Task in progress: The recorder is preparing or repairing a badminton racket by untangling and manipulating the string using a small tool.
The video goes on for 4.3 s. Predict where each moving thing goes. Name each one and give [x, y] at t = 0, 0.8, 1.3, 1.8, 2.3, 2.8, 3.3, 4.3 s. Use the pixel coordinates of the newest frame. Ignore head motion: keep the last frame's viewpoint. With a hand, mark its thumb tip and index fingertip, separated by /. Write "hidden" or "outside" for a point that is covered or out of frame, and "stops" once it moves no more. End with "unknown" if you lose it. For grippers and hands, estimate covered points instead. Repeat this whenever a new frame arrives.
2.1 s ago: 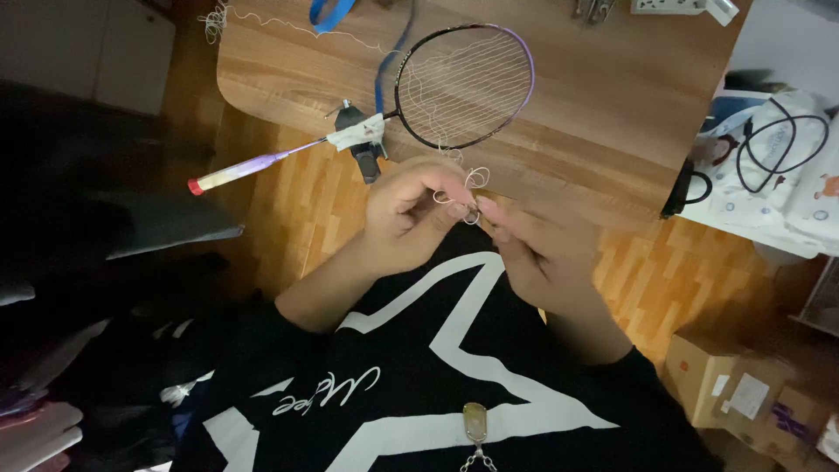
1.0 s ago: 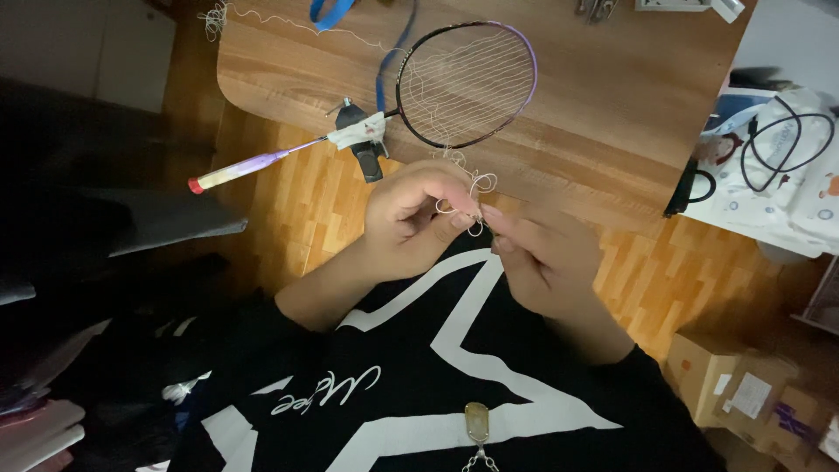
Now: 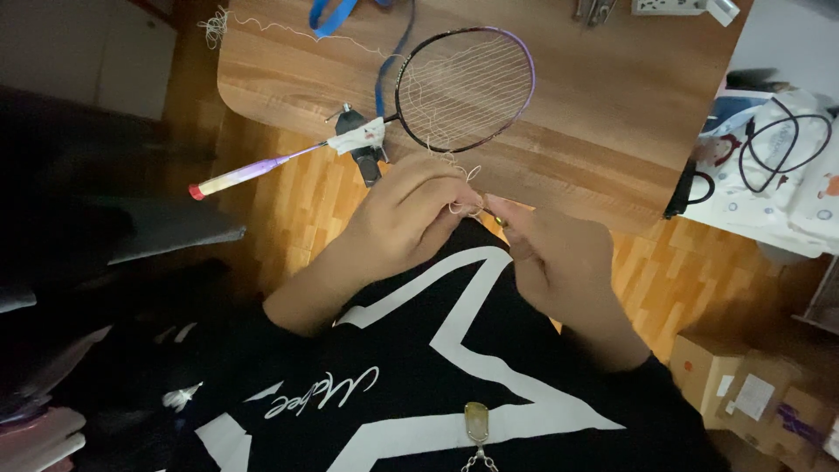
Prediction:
white racket string: [464, 187] [454, 186] [467, 195] [507, 194] [527, 219] [484, 183] [470, 183] [402, 157]
small awl with yellow-green handle: [498, 219] [488, 217] [485, 207] [541, 217] [551, 228] [538, 260] [526, 241] [439, 158]
left hand: [469, 211]/[468, 198] [457, 217]/[462, 204] [461, 204]/[461, 205] [430, 170]/[425, 181] [496, 239]/[502, 223] [440, 105]/[418, 133] [409, 84]/[404, 109] [321, 75]/[322, 104]
right hand: [506, 222]/[489, 200] [497, 217]/[484, 216] [494, 211]/[489, 202] [555, 202]/[533, 209] [568, 219]/[550, 228] [557, 260]/[543, 281] [545, 237]/[523, 259] [419, 163]/[421, 161]

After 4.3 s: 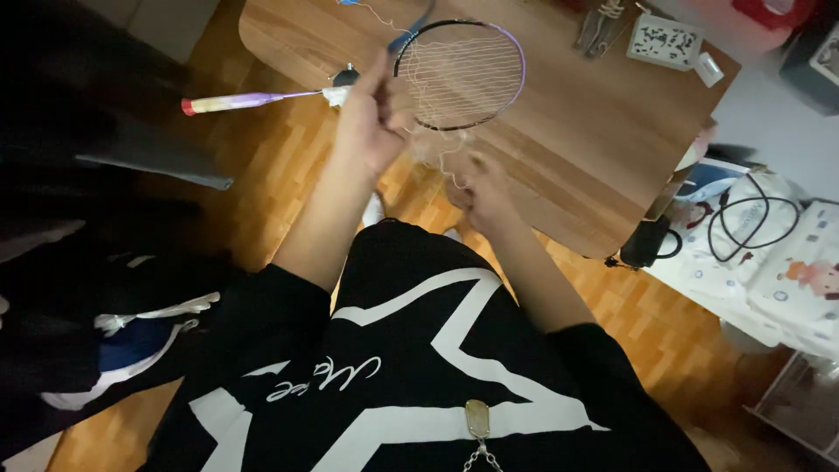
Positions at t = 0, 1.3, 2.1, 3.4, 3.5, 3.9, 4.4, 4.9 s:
white racket string: [439, 155] [440, 164] [521, 166] [521, 177] [522, 178] [517, 174] stops
small awl with yellow-green handle: [472, 164] [452, 189] [516, 199] [533, 210] stops
left hand: [383, 56]/[377, 84] [438, 86]/[431, 101] [508, 184]/[515, 181] [508, 178]/[515, 175] [509, 179]/[515, 176] [513, 178]/[514, 179] stops
right hand: [452, 164]/[453, 163] [434, 187]/[429, 192] [503, 198]/[554, 145] [536, 221]/[549, 193] stops

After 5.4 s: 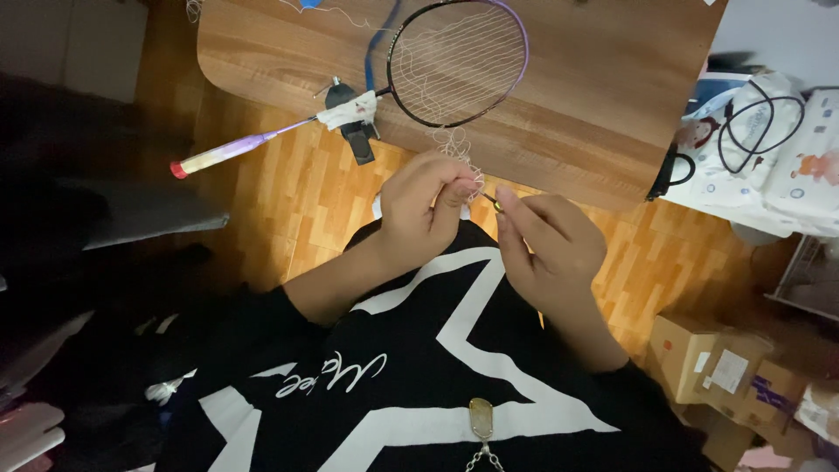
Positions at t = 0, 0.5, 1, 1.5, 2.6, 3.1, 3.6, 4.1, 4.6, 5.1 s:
white racket string: [465, 163] [464, 158] [461, 158] [458, 154] [526, 164] [451, 222] [460, 170] [430, 206] [560, 186] [546, 181]
small awl with yellow-green handle: [497, 205] [500, 208] [498, 200] [488, 207] [682, 233] [639, 232] [614, 234] [599, 235] [576, 220] [560, 214]
left hand: [473, 177]/[471, 176] [480, 187]/[473, 181] [482, 192]/[475, 185] [480, 196]/[474, 188] [416, 125]/[411, 118] [425, 231]/[446, 213] [442, 173]/[434, 174] [420, 181]/[415, 172] [458, 142]/[458, 120] [533, 184]/[514, 208]
right hand: [503, 212]/[501, 189] [505, 211]/[499, 195] [497, 203]/[504, 189] [501, 204]/[491, 203] [709, 232]/[682, 232] [667, 230]/[639, 229] [642, 233]/[614, 225] [619, 221]/[595, 226] [598, 206]/[578, 215] [581, 201]/[564, 209]

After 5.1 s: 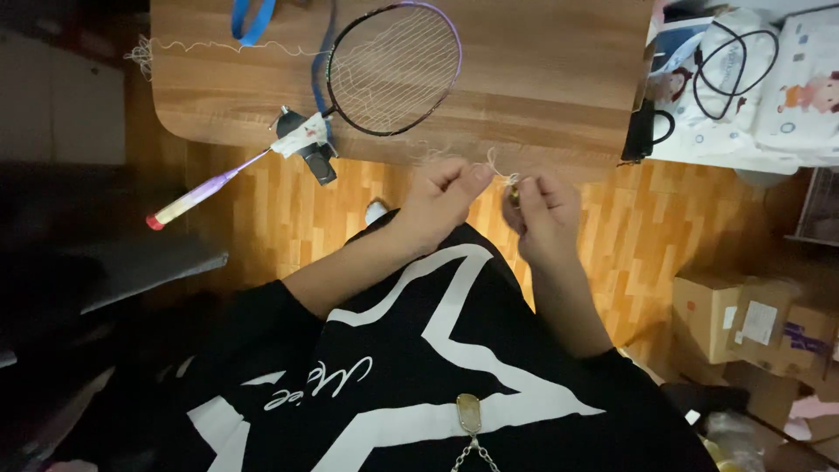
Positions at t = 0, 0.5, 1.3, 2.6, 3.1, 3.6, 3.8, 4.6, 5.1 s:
white racket string: [496, 165] [483, 176] [465, 167] [487, 155] [475, 167] [483, 172] [483, 191] [468, 162] [470, 164]
small awl with yellow-green handle: [515, 195] [517, 201] [508, 194] [494, 185] [496, 194] [495, 196] [492, 202] [486, 186] [484, 187]
left hand: [484, 171]/[472, 198] [458, 164]/[433, 194] [444, 164]/[421, 175] [473, 176]/[474, 151] [464, 170]/[428, 193] [470, 190]/[464, 126] [483, 196]/[486, 185] [459, 168]/[464, 145] [460, 173]/[465, 148]
right hand: [532, 179]/[520, 189] [529, 179]/[509, 202] [523, 188]/[506, 200] [491, 194]/[485, 174] [500, 199]/[485, 193] [502, 197]/[486, 183] [492, 203]/[483, 183] [488, 196]/[491, 159] [484, 194]/[486, 159]

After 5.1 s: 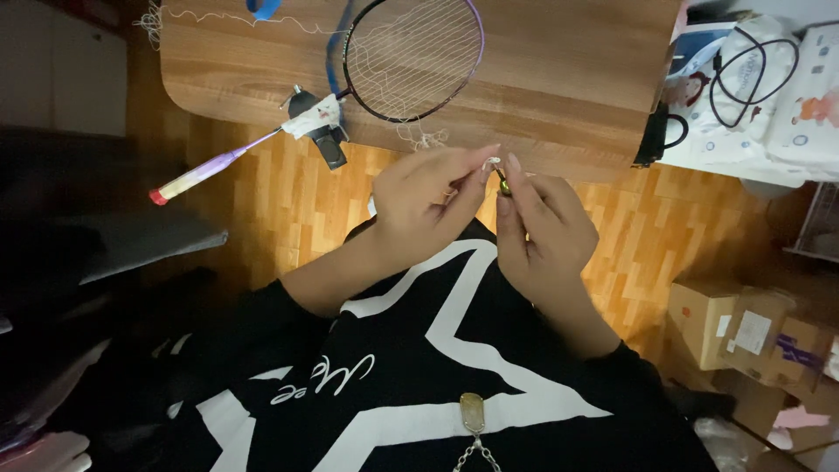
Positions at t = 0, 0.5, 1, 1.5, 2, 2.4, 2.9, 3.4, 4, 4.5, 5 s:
white racket string: [493, 161] [492, 171] [495, 175] [493, 178] [490, 179] [493, 171] [516, 182] [523, 199] [527, 200] [526, 177] [525, 164]
small awl with yellow-green handle: [505, 186] [505, 191] [510, 195] [507, 198] [504, 200] [502, 196] [519, 207] [534, 222] [542, 211] [551, 197] [577, 173]
left hand: [482, 170]/[490, 144] [489, 177]/[493, 155] [492, 181]/[501, 164] [490, 184]/[500, 164] [481, 190]/[486, 174] [487, 187]/[487, 160] [489, 181]/[482, 182] [490, 176]/[489, 179] [484, 176]/[485, 191] [472, 139]/[479, 127] [474, 176]/[445, 199]
right hand: [504, 193]/[510, 157] [508, 196]/[511, 166] [515, 198]/[515, 172] [515, 202]/[516, 174] [507, 201]/[509, 173] [504, 205]/[500, 175] [545, 192]/[505, 211] [557, 216]/[526, 237] [566, 201]/[538, 220] [566, 199]/[547, 219] [603, 169]/[567, 194]

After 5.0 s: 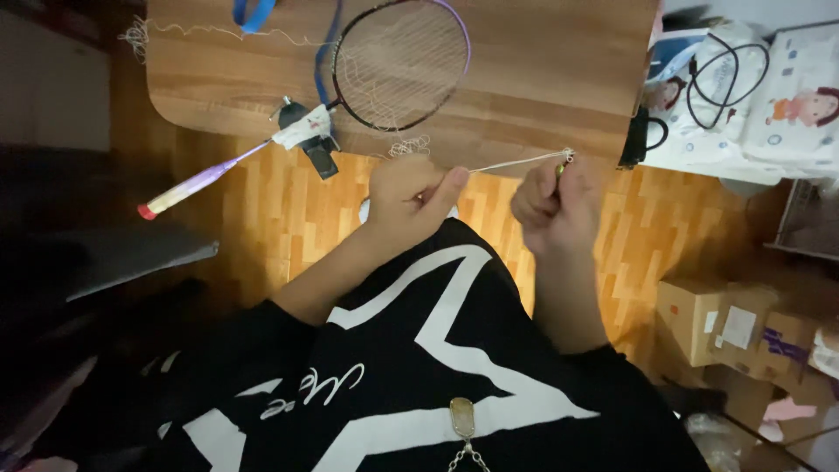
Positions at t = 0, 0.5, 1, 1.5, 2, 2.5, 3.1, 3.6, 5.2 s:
white racket string: [511, 163] [519, 181] [500, 160] [505, 165] [506, 170] [512, 169] [526, 177] [521, 178] [314, 57]
small awl with yellow-green handle: [562, 169] [526, 190] [518, 193] [515, 187] [518, 190] [524, 190] [530, 204] [532, 203] [458, 103]
left hand: [462, 176]/[435, 200] [515, 192]/[526, 174] [495, 164]/[507, 139] [494, 168]/[509, 146] [494, 170]/[506, 154] [504, 177]/[514, 160] [501, 174]/[491, 185] [498, 172]/[491, 177] outside
right hand: [588, 165]/[554, 191] [539, 192]/[516, 210] [517, 196]/[509, 164] [517, 193]/[515, 158] [519, 193]/[518, 162] [524, 195]/[522, 173] [553, 195]/[529, 192] [557, 190]/[525, 209] [435, 98]/[433, 77]

